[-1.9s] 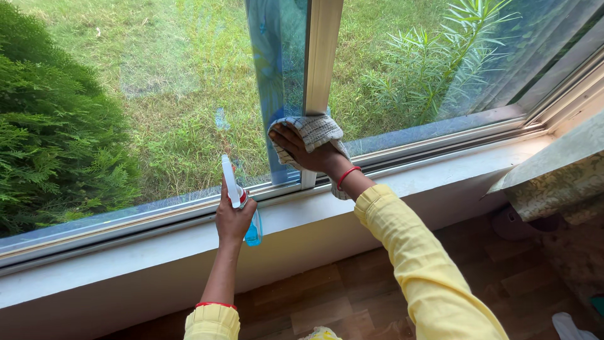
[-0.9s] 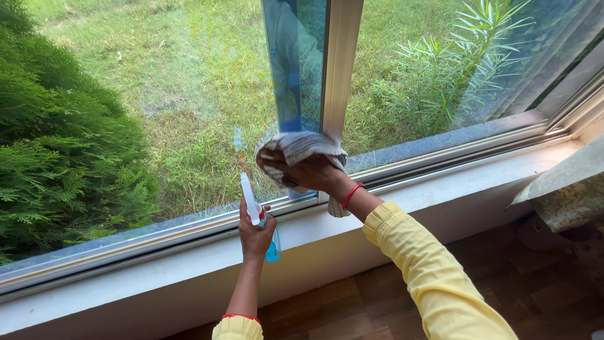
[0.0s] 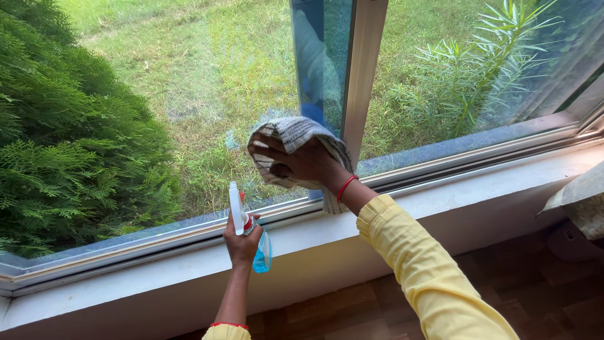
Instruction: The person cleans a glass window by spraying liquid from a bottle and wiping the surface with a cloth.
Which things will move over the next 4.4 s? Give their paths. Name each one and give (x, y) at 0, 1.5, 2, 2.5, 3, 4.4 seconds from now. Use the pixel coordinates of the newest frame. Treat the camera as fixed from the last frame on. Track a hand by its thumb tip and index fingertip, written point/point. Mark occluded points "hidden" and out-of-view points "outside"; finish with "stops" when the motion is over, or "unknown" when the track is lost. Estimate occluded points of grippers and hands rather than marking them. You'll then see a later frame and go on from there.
spray bottle with blue liquid: (250, 229) (240, 238) (240, 239) (238, 236) (260, 231) (268, 221)
striped cleaning cloth: (299, 156) (287, 179) (279, 180) (290, 198) (313, 170) (325, 165)
left hand: (256, 225)/(241, 200) (246, 236)/(236, 212) (248, 236)/(238, 217) (245, 235)/(242, 223) (268, 231)/(252, 199) (276, 220)/(261, 182)
right hand: (280, 176)/(258, 154) (265, 190)/(241, 166) (266, 193)/(243, 176) (267, 205)/(244, 194) (293, 167)/(283, 146) (309, 166)/(301, 135)

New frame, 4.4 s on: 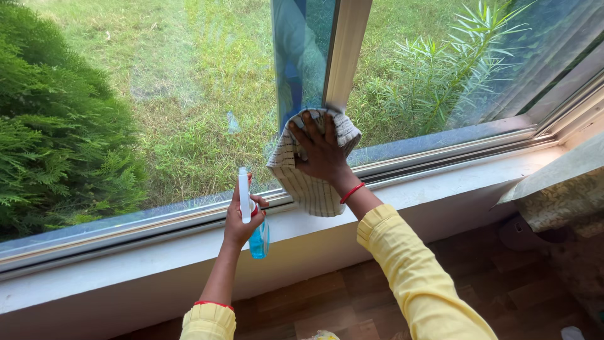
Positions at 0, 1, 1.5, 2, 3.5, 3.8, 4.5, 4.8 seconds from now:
spray bottle with blue liquid: (253, 215) (248, 215) (252, 218) (256, 217) (201, 234) (201, 233) (202, 225) (160, 236)
striped cleaning cloth: (313, 161) (297, 168) (306, 180) (316, 192) (273, 177) (271, 194) (254, 199) (231, 180)
left hand: (261, 214)/(247, 174) (254, 214)/(240, 176) (258, 216)/(242, 179) (261, 216)/(245, 179) (205, 232)/(191, 194) (206, 229)/(202, 214) (205, 223)/(190, 192) (166, 230)/(157, 204)
right hand: (296, 160)/(291, 128) (302, 154)/(317, 127) (301, 166)/(311, 143) (291, 192)/(285, 171) (237, 184)/(228, 156) (243, 202)/(224, 186) (228, 202)/(205, 189) (201, 189)/(177, 167)

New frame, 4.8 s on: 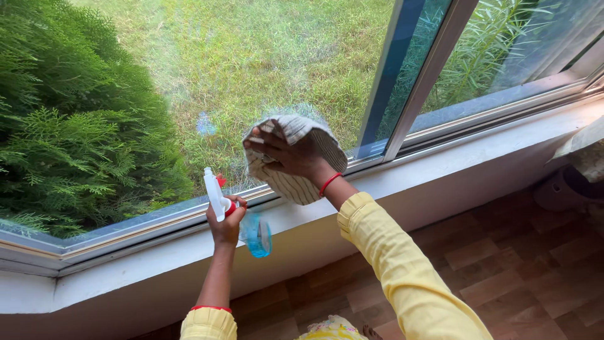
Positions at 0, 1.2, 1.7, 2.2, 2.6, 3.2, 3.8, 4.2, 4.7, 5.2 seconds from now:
spray bottle with blue liquid: (237, 214) (192, 223) (194, 227) (198, 233) (201, 230) (179, 231) (147, 240) (136, 236) (144, 242) (137, 246)
striped cleaning cloth: (295, 157) (244, 187) (238, 192) (232, 179) (244, 191) (228, 188) (211, 195) (204, 198) (172, 189) (193, 209)
left hand: (242, 208)/(230, 186) (197, 220)/(180, 189) (200, 224)/(182, 194) (203, 230)/(185, 199) (209, 227)/(190, 194) (181, 228)/(179, 219) (151, 237)/(141, 199) (140, 234)/(124, 201) (147, 242)/(142, 216) (140, 248)/(127, 210)
right hand: (267, 169)/(249, 148) (215, 193)/(209, 166) (204, 199)/(197, 175) (198, 189)/(190, 156) (216, 202)/(200, 180) (201, 194)/(185, 168) (189, 199)/(172, 175) (170, 207)/(167, 175) (129, 199)/(125, 161) (162, 219)/(141, 201)

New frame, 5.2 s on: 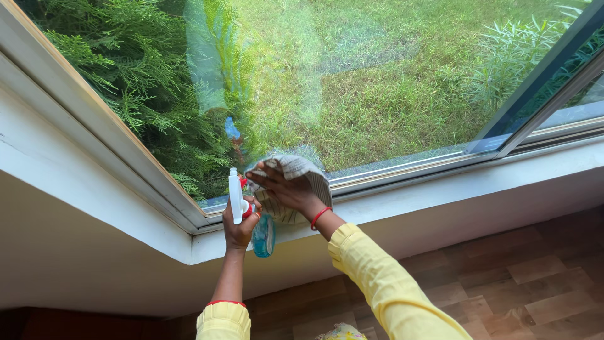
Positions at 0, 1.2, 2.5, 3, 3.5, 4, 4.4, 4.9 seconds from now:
spray bottle with blue liquid: (250, 213) (251, 215) (206, 219) (216, 216) (220, 216) (256, 218) (291, 210) (321, 209)
striped cleaning cloth: (291, 187) (303, 183) (249, 185) (272, 192) (280, 193) (318, 187) (342, 183) (354, 194)
left hand: (254, 216)/(242, 181) (254, 215)/(242, 182) (207, 218)/(207, 208) (220, 218)/(213, 186) (227, 214)/(218, 181) (262, 217)/(252, 181) (298, 209)/(286, 176) (327, 208)/(314, 176)
right hand: (262, 193)/(250, 174) (268, 192)/(264, 165) (215, 192)/(203, 167) (253, 194)/(235, 182) (256, 199)/(247, 181) (295, 190)/(292, 168) (322, 182)/(309, 166) (340, 195)/(329, 178)

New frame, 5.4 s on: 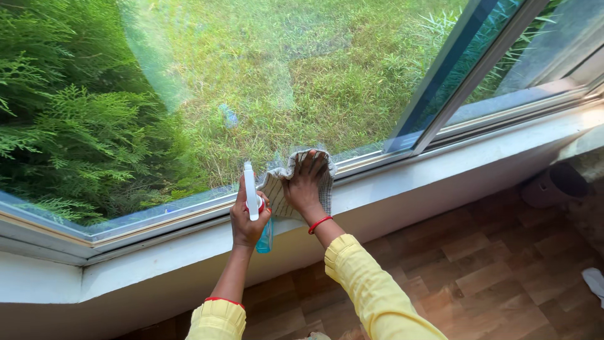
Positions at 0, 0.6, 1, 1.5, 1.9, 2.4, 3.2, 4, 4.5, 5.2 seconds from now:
spray bottle with blue liquid: (258, 208) (265, 210) (273, 208) (312, 198) (341, 185) (350, 178) (346, 180) (249, 212) (217, 216) (210, 219)
striped cleaning cloth: (299, 184) (315, 160) (315, 176) (342, 171) (371, 158) (386, 136) (377, 143) (313, 171) (274, 170) (272, 163)
left hand: (266, 208)/(248, 173) (275, 209)/(254, 172) (282, 209)/(266, 171) (317, 197)/(299, 166) (345, 183)/(330, 153) (354, 177)/(339, 146) (351, 181)/(335, 149) (256, 210)/(236, 176) (225, 214)/(202, 179) (217, 218)/(191, 185)
right hand: (281, 176)/(299, 152) (299, 147)/(323, 124) (310, 161)/(343, 145) (333, 158)/(355, 137) (350, 153)/(359, 130) (363, 136)/(372, 110) (347, 144)/(362, 116) (294, 167)/(290, 147) (262, 162)/(265, 137) (242, 175)/(227, 163)

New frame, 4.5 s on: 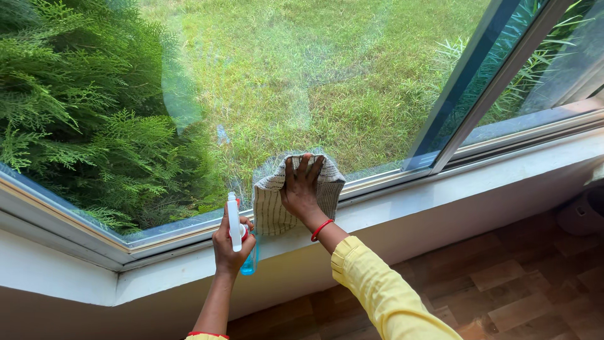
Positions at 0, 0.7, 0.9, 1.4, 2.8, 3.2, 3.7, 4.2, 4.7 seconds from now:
spray bottle with blue liquid: (242, 234) (235, 237) (232, 237) (231, 233) (234, 235) (232, 236) (233, 245) (200, 257) (199, 254)
striped cleaning cloth: (296, 191) (295, 184) (299, 186) (282, 182) (279, 184) (283, 180) (273, 181) (250, 186) (235, 159)
left hand: (248, 233)/(229, 198) (242, 237)/(219, 204) (238, 237)/(217, 204) (238, 232)/(218, 200) (240, 235)/(219, 201) (239, 236)/(219, 203) (239, 245)/(223, 213) (207, 253)/(184, 222) (215, 246)/(188, 218)
right hand: (285, 183)/(289, 159) (266, 195)/(252, 183) (280, 193)/(266, 187) (282, 193)/(283, 160) (256, 182)/(243, 171) (264, 182)/(240, 181) (256, 190)/(231, 189) (229, 207)/(210, 189) (215, 176)/(196, 150)

